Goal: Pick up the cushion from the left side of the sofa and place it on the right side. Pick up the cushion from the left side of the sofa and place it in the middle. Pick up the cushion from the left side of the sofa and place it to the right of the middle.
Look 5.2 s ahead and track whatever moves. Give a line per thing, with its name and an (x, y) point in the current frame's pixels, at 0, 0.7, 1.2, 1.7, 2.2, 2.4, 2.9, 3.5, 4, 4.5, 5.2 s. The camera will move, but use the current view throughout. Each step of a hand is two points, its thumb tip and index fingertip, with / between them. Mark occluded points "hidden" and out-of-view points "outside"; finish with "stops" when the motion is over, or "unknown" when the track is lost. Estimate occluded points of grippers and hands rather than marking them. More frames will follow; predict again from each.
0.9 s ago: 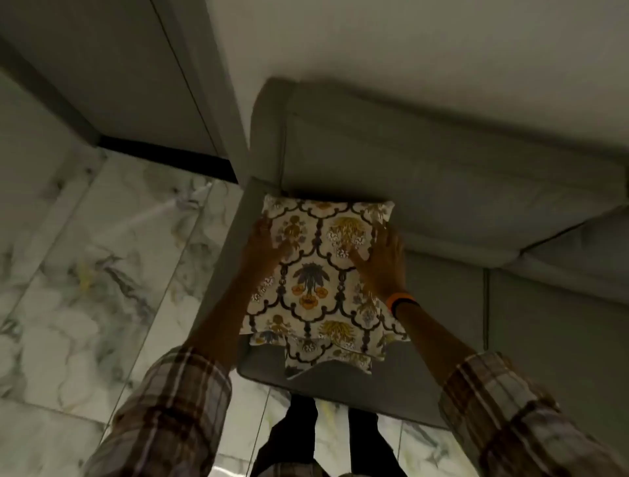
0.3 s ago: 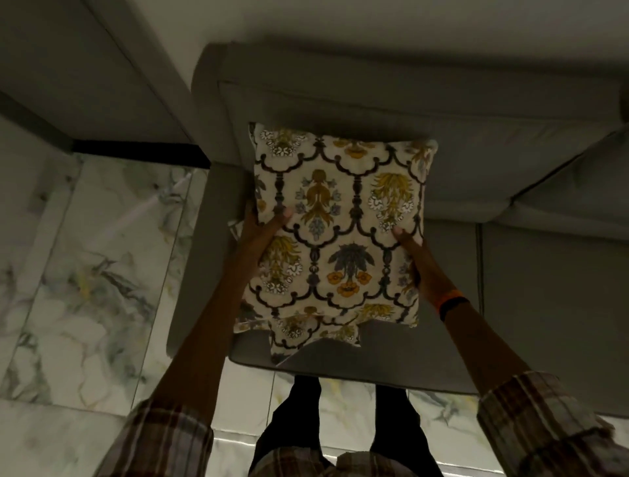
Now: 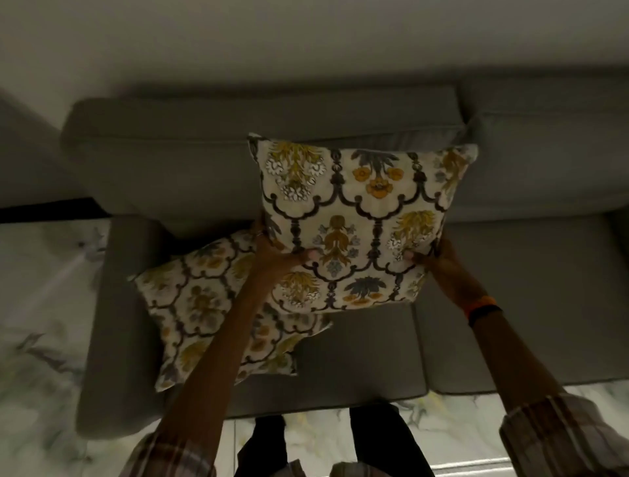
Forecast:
floral patterned cushion: (352, 226) (414, 229) (397, 231) stops
floral patterned cushion: (211, 310) (211, 310) (211, 310) (232, 308) (270, 296) (335, 290) (498, 265) (583, 216) (585, 224) stops
floral patterned cushion: (280, 364) (280, 364) (280, 364) (280, 364) (280, 364) (280, 364) (280, 364) (280, 364) (280, 364) (280, 364) (225, 312)
left hand: (318, 257)/(270, 217) (397, 239)/(359, 217) (278, 292)/(247, 278) (189, 308)/(157, 317) (241, 326)/(192, 306) (326, 317)/(275, 293) (527, 292)/(515, 265) outside/(602, 210) (605, 243)/(573, 214) (455, 303)/(438, 270) (206, 308)/(173, 304)
right hand: (406, 259)/(410, 226) (452, 241)/(471, 216) (333, 292)/(343, 275) (246, 284)/(256, 263) (310, 313)/(318, 272) (379, 315)/(388, 281) (577, 287)/(595, 257) outside (628, 251)/outside (460, 296)/(471, 276) (246, 312)/(266, 291)

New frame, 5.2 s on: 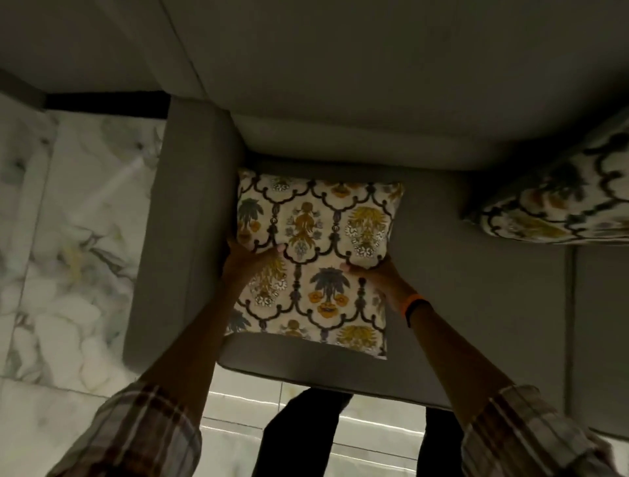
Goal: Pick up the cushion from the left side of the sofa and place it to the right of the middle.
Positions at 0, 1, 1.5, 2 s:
floral patterned cushion: (568, 197) (568, 197) (568, 197) outside
floral patterned cushion: (313, 261) (303, 160) (267, 170) (267, 170)
left hand: (283, 248)/(239, 234) (282, 189)/(232, 163) (512, 268)/(474, 211) outside/(620, 173)
right hand: (340, 266)/(361, 240) (356, 183)/(374, 165) (623, 252)/outside outside

